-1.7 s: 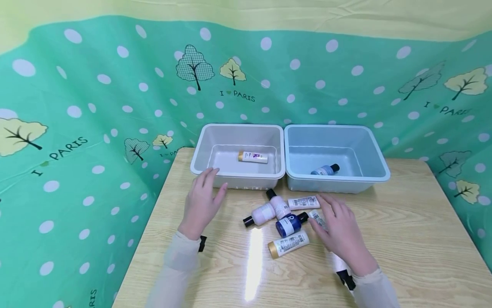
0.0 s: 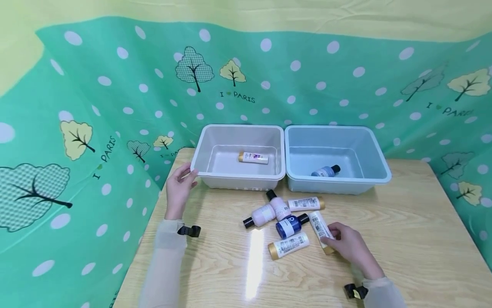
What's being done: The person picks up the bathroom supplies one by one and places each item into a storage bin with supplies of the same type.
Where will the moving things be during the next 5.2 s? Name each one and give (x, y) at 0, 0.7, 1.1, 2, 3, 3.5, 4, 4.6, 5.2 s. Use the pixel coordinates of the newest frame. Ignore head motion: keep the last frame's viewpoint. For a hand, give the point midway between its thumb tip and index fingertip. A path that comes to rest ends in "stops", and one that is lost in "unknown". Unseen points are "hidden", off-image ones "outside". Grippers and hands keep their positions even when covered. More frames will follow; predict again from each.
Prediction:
white tube with gold cap: (321, 231) (323, 230) (320, 215) (279, 153) (242, 144) hidden hidden hidden hidden
right hand: (323, 236) (326, 230) (325, 215) (283, 154) (242, 143) (244, 144) (249, 133) (287, 164) (309, 193)

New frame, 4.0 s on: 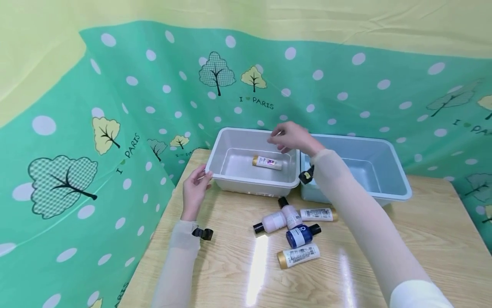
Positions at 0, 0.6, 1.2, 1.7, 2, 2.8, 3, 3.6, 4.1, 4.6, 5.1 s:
white tube with gold cap: (318, 215) (318, 215) (318, 215) (319, 214) (319, 214) (318, 217) (319, 218) (320, 218) (321, 214) (318, 206) (298, 171)
right hand: (267, 139) (305, 173) (325, 204) (330, 210) (329, 212) (328, 221) (328, 221) (332, 217) (335, 215) (332, 205) (311, 169)

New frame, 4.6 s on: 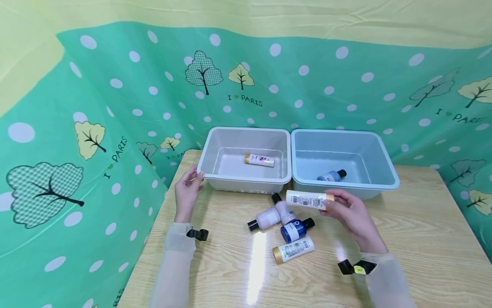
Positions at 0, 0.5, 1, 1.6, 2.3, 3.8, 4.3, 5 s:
white tube with gold cap: (309, 200) (288, 167) (252, 133) (250, 149) (256, 170) stops
right hand: (323, 199) (301, 164) (262, 127) (251, 142) (253, 129) (305, 227) (306, 238) (305, 245)

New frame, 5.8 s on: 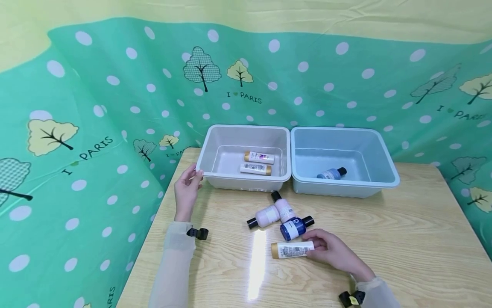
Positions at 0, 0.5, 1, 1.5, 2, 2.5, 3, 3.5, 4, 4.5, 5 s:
white tube with gold cap: (292, 249) (293, 247) (292, 225) (286, 177) (258, 132) (245, 133) (249, 152) (246, 163) stops
right hand: (303, 248) (305, 241) (307, 221) (302, 175) (272, 125) (250, 126) (252, 138) (248, 128) (264, 135) (291, 159) (305, 185)

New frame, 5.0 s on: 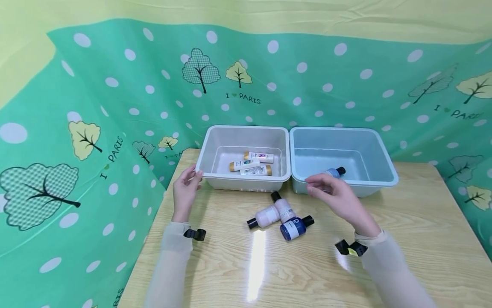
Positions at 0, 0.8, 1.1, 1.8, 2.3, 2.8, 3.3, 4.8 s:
pale pink bottle with black cap: (264, 217) (264, 217) (264, 217) (264, 217) (264, 217) (266, 217) (265, 217) (273, 208)
left hand: (194, 167) (194, 167) (194, 169) (244, 194) (253, 205) (256, 214) (258, 219) (267, 208)
right hand: (305, 186) (311, 196) (320, 193) (362, 180) (395, 172) (398, 175) stops

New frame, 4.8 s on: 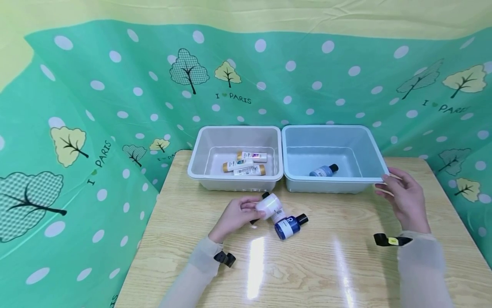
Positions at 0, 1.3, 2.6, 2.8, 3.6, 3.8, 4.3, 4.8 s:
pale pink bottle with black cap: (266, 208) (308, 149) (330, 143) (333, 143) (315, 156) (309, 160) stops
left hand: (260, 207) (302, 148) unknown

